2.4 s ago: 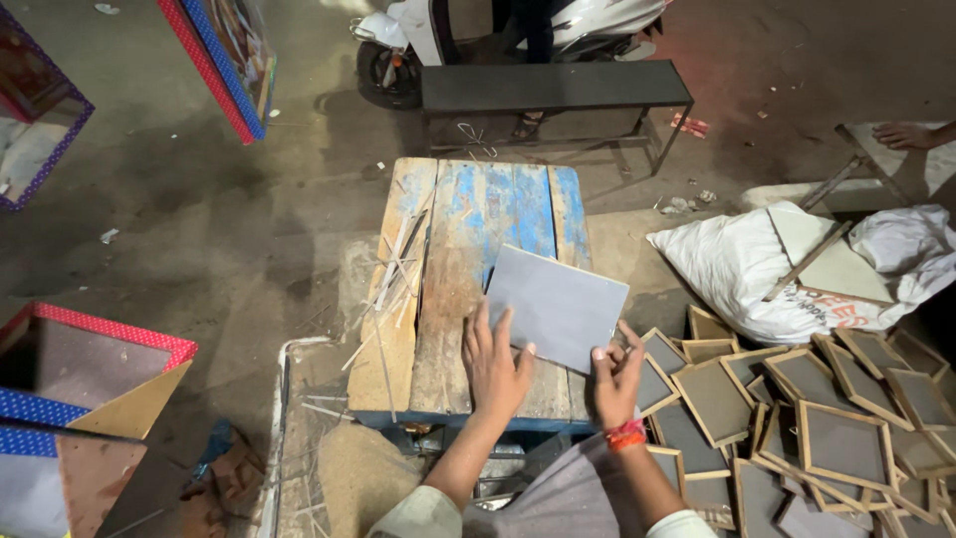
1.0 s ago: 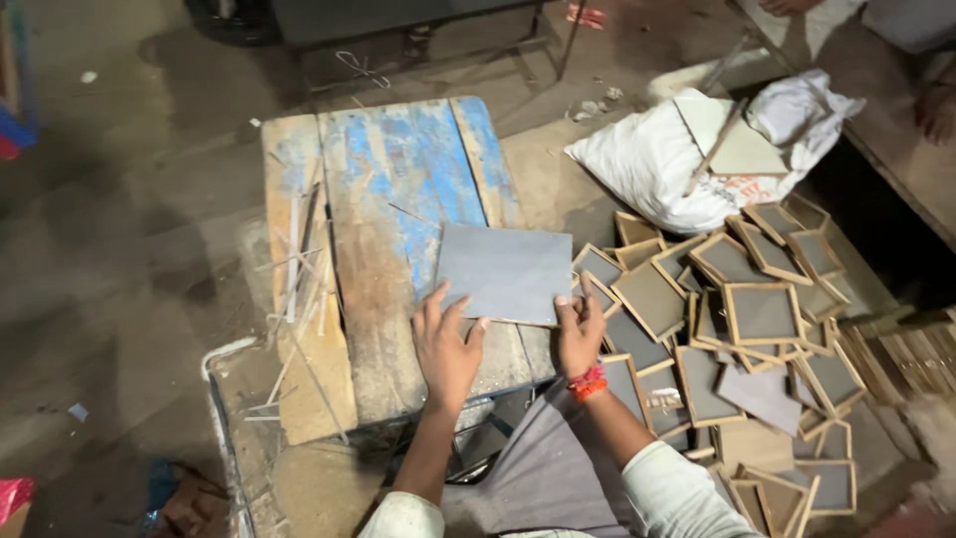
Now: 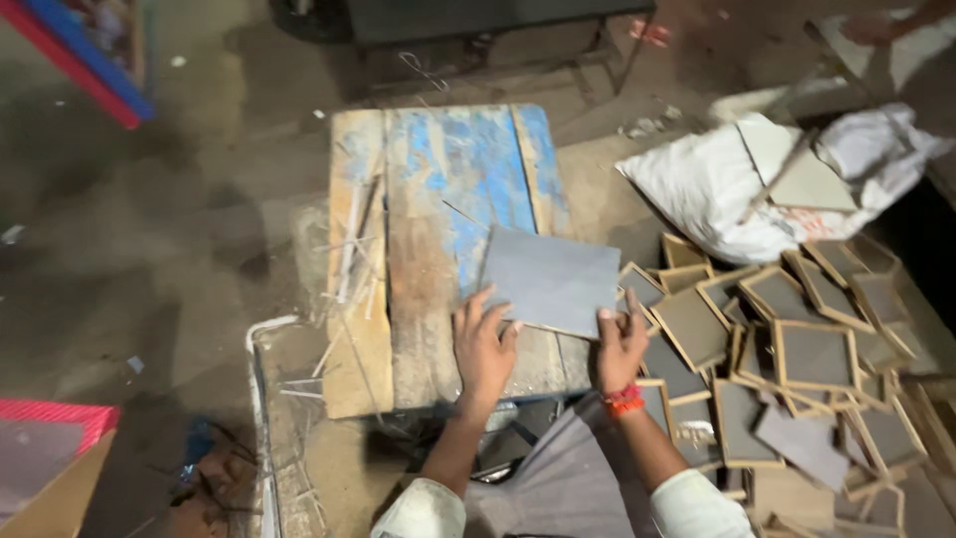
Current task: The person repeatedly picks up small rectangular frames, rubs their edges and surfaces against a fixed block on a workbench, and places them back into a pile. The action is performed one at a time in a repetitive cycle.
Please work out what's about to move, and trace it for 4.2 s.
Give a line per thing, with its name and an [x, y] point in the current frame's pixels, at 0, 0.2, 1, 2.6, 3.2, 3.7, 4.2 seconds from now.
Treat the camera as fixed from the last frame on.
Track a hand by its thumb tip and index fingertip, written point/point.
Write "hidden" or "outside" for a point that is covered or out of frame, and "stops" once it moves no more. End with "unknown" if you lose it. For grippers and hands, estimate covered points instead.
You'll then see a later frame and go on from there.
small wooden frame with grey panel: [550, 282] [550, 281] [552, 276] hidden hidden [504, 245] [506, 242]
left hand: [520, 327]/[509, 307] [520, 322]/[506, 303] [523, 318]/[493, 290] outside unknown

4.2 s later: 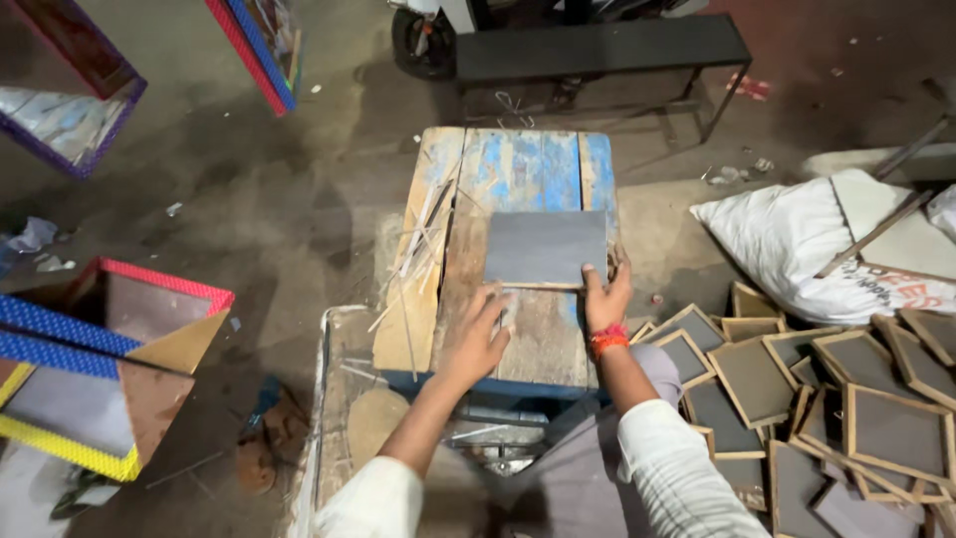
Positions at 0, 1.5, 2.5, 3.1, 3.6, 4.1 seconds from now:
small wooden frame with grey panel: [547, 248] [752, 476] hidden [923, 409] hidden hidden
left hand: [506, 332]/[508, 297] [512, 333]/[509, 318] [514, 319]/[512, 303] [514, 320]/[512, 302] [514, 317]/[512, 301] [522, 316]/[516, 300]
right hand: [587, 257]/[617, 230] [770, 503]/[794, 509] [667, 468]/[676, 461] [888, 440]/[919, 442] [672, 401]/[672, 394] [679, 451]/[646, 455]

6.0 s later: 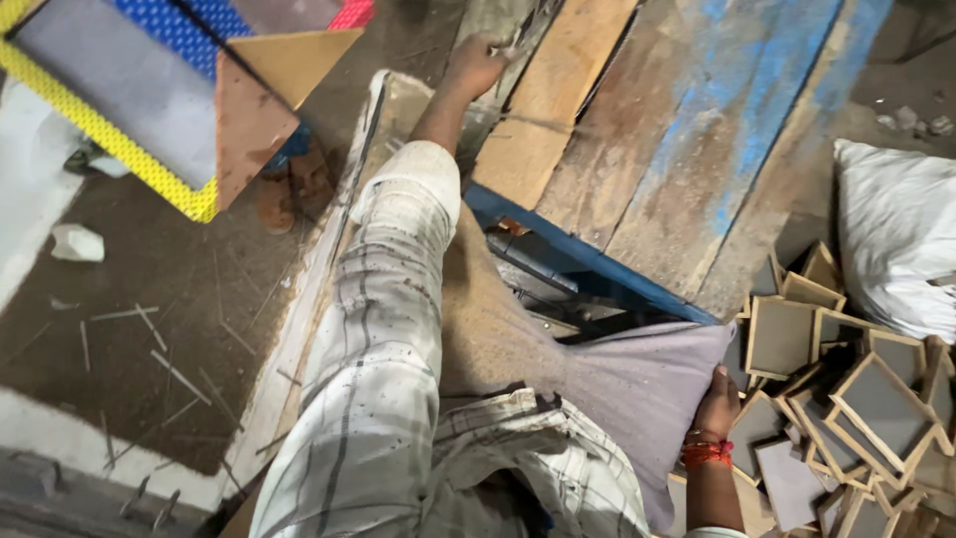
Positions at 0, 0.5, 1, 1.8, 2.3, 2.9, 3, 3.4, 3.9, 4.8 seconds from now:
left hand: [540, 30]/[523, 17] [521, 101]/[511, 90] [413, 170]/[407, 149] [396, 295]/[421, 293] [481, 270]/[485, 233] [500, 275]/[505, 230] [438, 304]/[427, 267] [552, 290]/[535, 246] [640, 266]/[639, 202] [941, 388]/[936, 364]
right hand: [728, 347]/[712, 347] [724, 337]/[704, 355] [655, 336]/[661, 321] [393, 272]/[379, 243] [499, 331]/[491, 297] [595, 277]/[607, 230] [586, 301]/[575, 278] [647, 403]/[619, 366] [759, 418]/[729, 363] outside

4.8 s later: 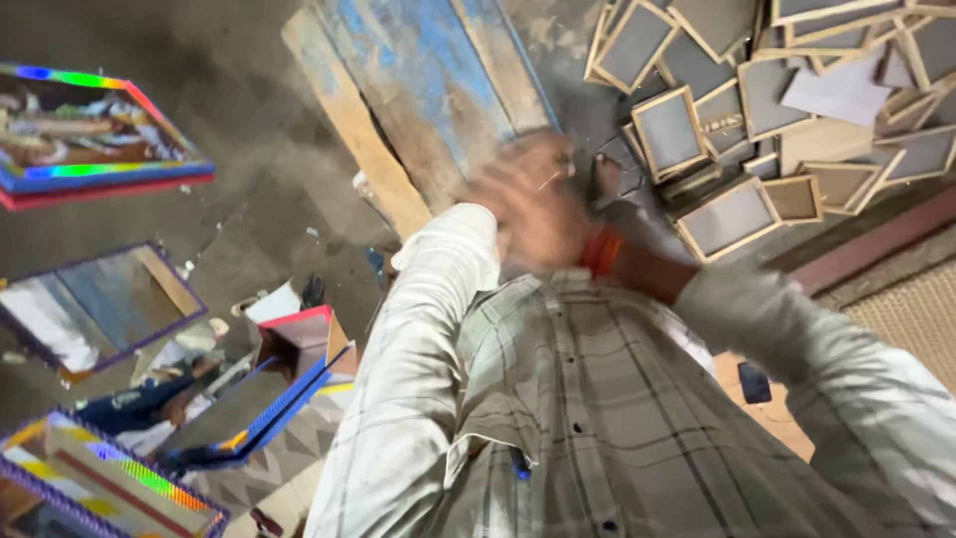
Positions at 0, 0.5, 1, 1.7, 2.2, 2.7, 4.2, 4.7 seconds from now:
left hand: [588, 170]/[593, 144] [618, 239]/[636, 205] [642, 287]/[641, 289] [696, 286]/[709, 274] [711, 177]/[719, 149] [823, 269]/[806, 276] outside outside
right hand: [477, 283]/[451, 244] [571, 234]/[577, 198] [632, 334]/[631, 332] [726, 306]/[723, 297] [732, 318]/[736, 307] [707, 272]/[720, 265] outside outside

